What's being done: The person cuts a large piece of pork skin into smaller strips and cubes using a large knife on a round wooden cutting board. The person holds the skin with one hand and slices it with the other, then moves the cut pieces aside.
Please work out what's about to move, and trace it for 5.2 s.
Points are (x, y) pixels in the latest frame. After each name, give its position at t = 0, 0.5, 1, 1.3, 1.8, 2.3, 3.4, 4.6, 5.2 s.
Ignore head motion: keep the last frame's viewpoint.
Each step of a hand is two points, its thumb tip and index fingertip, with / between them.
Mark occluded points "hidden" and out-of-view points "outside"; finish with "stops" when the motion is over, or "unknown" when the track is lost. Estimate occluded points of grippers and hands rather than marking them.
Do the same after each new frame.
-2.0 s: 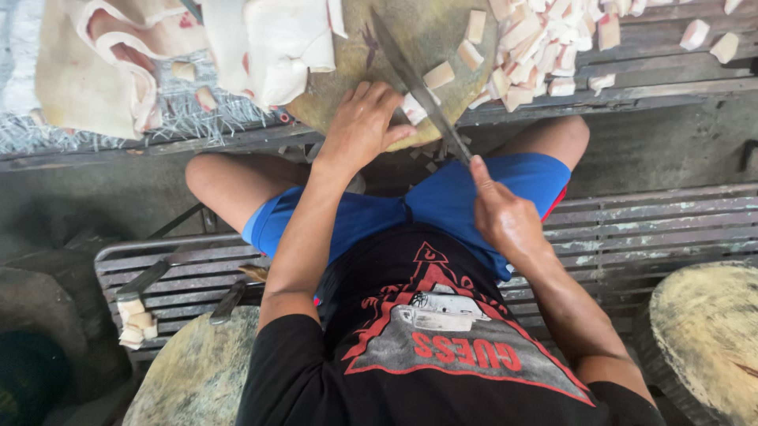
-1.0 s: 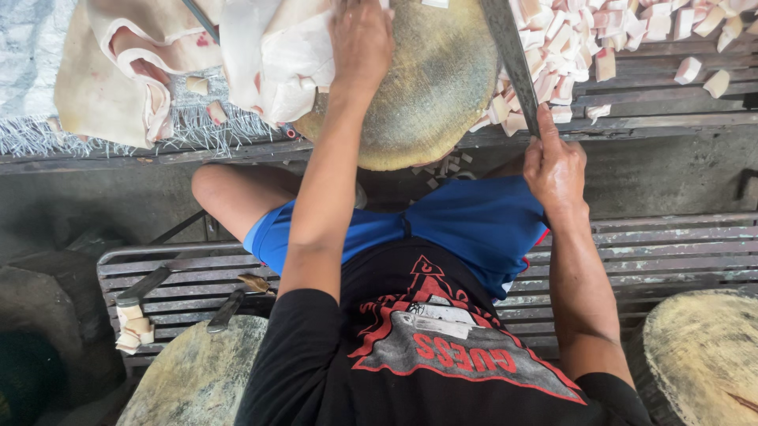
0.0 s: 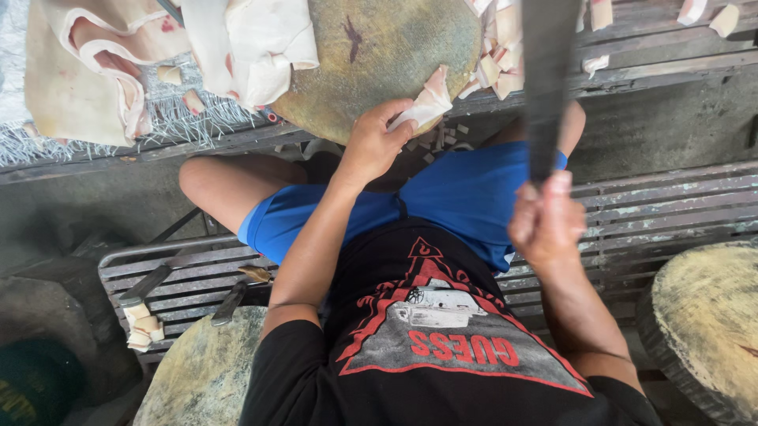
large knife: (546, 83) (531, 74) (505, 77) (444, 73) (465, 75) (466, 75) (404, 120) (579, 52) (423, 79)
folded slab of pork skin: (272, 45) (272, 45) (272, 45) (272, 45) (272, 45) (272, 45) (262, 49) hidden (382, 77)
pinkish strip of pork skin: (423, 104) (427, 85) (405, 109) (400, 110) (406, 107) (403, 101) hidden hidden hidden
left hand: (412, 123)/(408, 102) (419, 110)/(415, 86) (382, 145)/(377, 109) (383, 137)/(379, 116) (393, 128)/(390, 110) (396, 118)/(390, 102) (315, 91)/(295, 52) unknown
right hand: (523, 188)/(535, 160) (530, 175)/(556, 146) (516, 178)/(538, 148) (499, 183)/(500, 146) (503, 176)/(512, 145) (500, 177)/(511, 143) (483, 201)/(471, 167) (561, 130)/(592, 86) (482, 186)/(481, 149)

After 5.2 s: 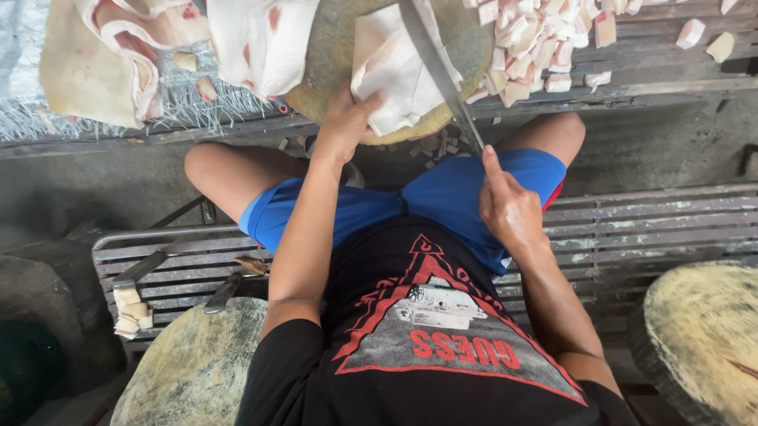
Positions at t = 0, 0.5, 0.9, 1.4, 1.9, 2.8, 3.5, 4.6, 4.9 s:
large knife: (441, 73) (656, 109) (464, 85) (424, 68) (444, 73) (504, 71) (519, 78) (577, 68) (478, 52)
folded slab of pork skin: (400, 69) (408, 62) (395, 77) (394, 95) (371, 97) (364, 82) (393, 91) (411, 78) (401, 87)
left hand: (376, 85)/(371, 78) (387, 91)/(376, 81) (373, 108)/(367, 91) (375, 128)/(370, 111) (358, 113)/(346, 90) unknown
right hand: (490, 182)/(492, 145) (535, 189)/(565, 157) (503, 184)/(508, 147) (477, 169)/(480, 131) (486, 174)/(492, 135) (513, 170)/(527, 131) (519, 176)/(537, 138) (513, 170)/(531, 150) (496, 160)/(508, 122)

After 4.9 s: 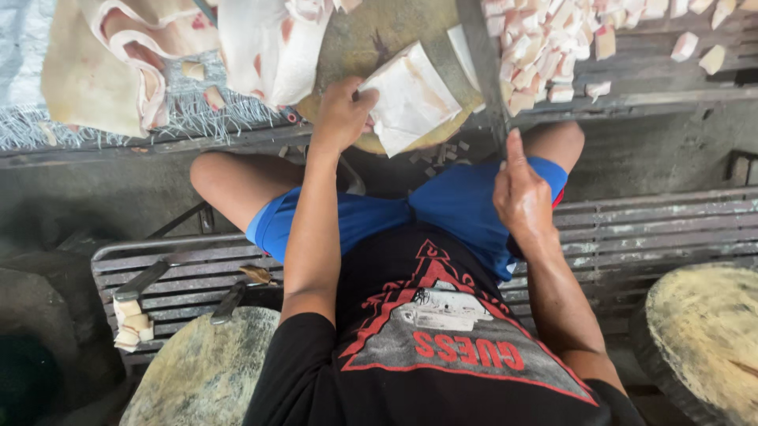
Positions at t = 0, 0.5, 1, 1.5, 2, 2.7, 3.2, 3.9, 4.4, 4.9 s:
large knife: (486, 65) (418, 89) (428, 77) (434, 80) (455, 85) (410, 92) (522, 92) (559, 78) (487, 67) (505, 71)
folded slab of pork skin: (410, 99) (400, 111) (402, 113) (397, 106) (405, 94) (404, 105) hidden hidden hidden hidden
bunch of pork skin strips: hidden hidden hidden hidden hidden (451, 72) (453, 74) (453, 82) (339, 18) (351, 16)
left hand: (375, 93)/(375, 92) (374, 94)/(369, 100) (378, 98)/(376, 89) (372, 98)/(367, 87) (379, 92)/(363, 81) (372, 100)/(352, 68) (431, 101)/(437, 80) (426, 92)/(456, 70) (351, 2)/outside unknown
right hand: (503, 169)/(516, 132) (477, 190)/(478, 148) (466, 160)/(468, 120) (488, 183)/(490, 144) (482, 182)/(491, 146) (469, 184)/(464, 145) (518, 170)/(543, 129) (535, 172)/(568, 135) (492, 150)/(512, 107) (505, 155)/(529, 111)

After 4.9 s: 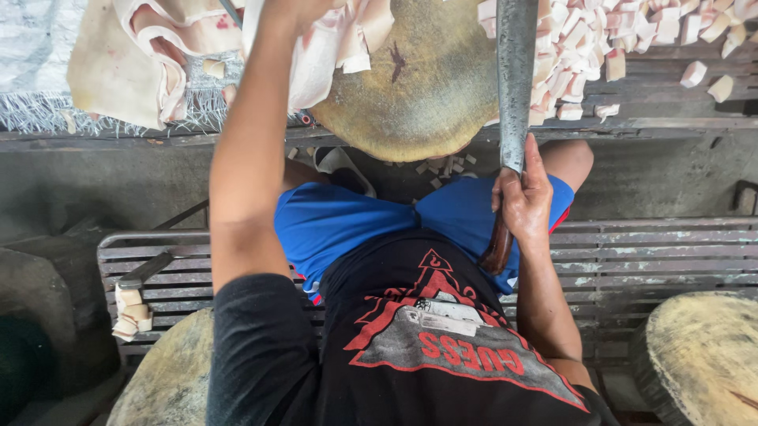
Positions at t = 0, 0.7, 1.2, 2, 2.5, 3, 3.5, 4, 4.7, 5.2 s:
large knife: (514, 92) (562, 103) (544, 105) (505, 98) (526, 110) (494, 113) (514, 89) (535, 107) (552, 106) (504, 101)
bunch of pork skin strips: (363, 34) (387, 36) stops
pork skin strip: hidden (467, 100) (455, 106) (452, 108) (451, 106) (447, 108) hidden hidden hidden hidden
pork skin strip: hidden hidden (404, 38) (404, 38) (404, 38) (405, 33) (404, 25) (469, 99) (458, 102) (449, 108)
right hand: (509, 175)/(535, 134) (548, 193)/(575, 165) (539, 197)/(559, 167) (527, 204)/(540, 168) (527, 209)/(544, 179) (515, 220)/(527, 186) (534, 188)/(545, 151) (543, 196)/(563, 166) (536, 194)/(558, 165) (517, 200)/(531, 168)

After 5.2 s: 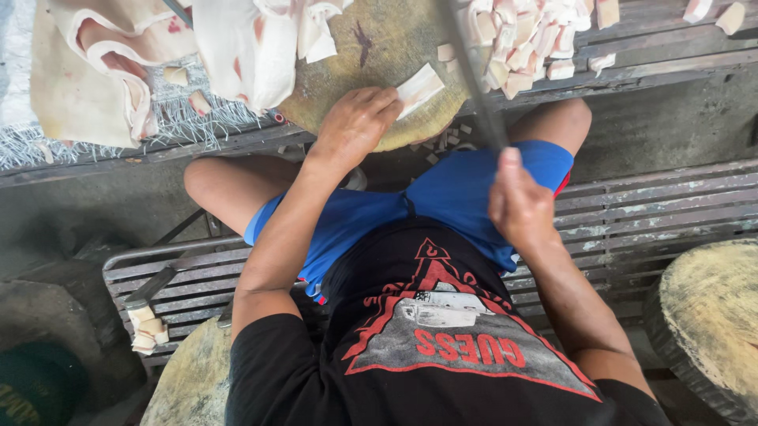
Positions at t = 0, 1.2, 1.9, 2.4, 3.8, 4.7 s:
large knife: (471, 73) (464, 77) outside (524, 51) (490, 62) (445, 65)
wide pork skin strip: hidden hidden outside (428, 63) (426, 79) (423, 88)
pork skin strip: hidden hidden outside (401, 19) (323, 47) (323, 47)
left hand: (383, 121)/(395, 102) (349, 81)/(354, 69) (326, 14)/outside (399, 48)/(379, 9) (409, 124)/(408, 75) (402, 123)/(401, 94)
right hand: (501, 176)/(508, 142) (503, 186)/(511, 150) (621, 61)/(649, 6) (526, 136)/(544, 92) (514, 157)/(529, 117) (508, 175)/(509, 133)

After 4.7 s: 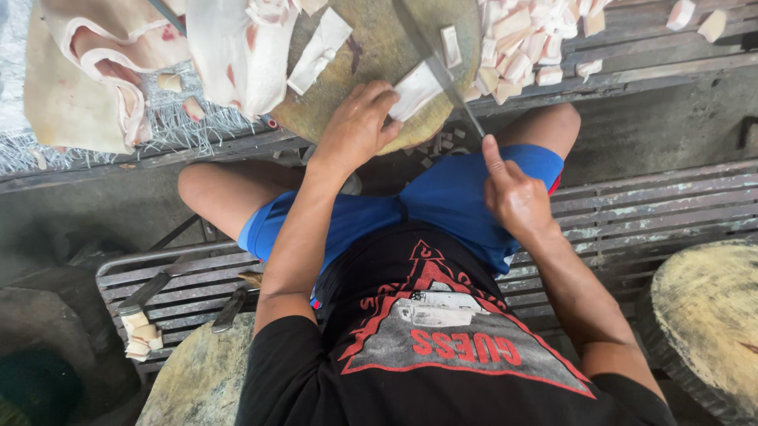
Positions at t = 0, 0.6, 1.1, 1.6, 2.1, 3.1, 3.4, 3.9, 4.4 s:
large knife: (437, 69) (465, 68) (478, 77) (429, 93) (499, 51) (429, 75) (488, 80) (452, 86) (400, 134)
wide pork skin strip: (416, 91) (408, 95) (404, 97) (402, 100) hidden hidden hidden hidden hidden
pork skin strip: (320, 51) (320, 51) (320, 51) (326, 40) (407, 71) (408, 103) (403, 107) (398, 111) (397, 114)
left hand: (395, 125)/(394, 97) (398, 121)/(391, 107) (399, 125)/(389, 108) (334, 82)/(314, 44) (392, 96)/(390, 56) (375, 132)/(385, 118) (372, 132)/(382, 120) (375, 130)/(382, 120) (291, 60)/(297, 24)
right hand: (500, 177)/(500, 135) (505, 177)/(511, 141) (500, 184)/(510, 151) (491, 204)/(488, 167) (523, 144)/(532, 105) (490, 186)/(494, 149) (504, 184)/(516, 151) (490, 196)/(487, 186) (483, 207)/(473, 174)

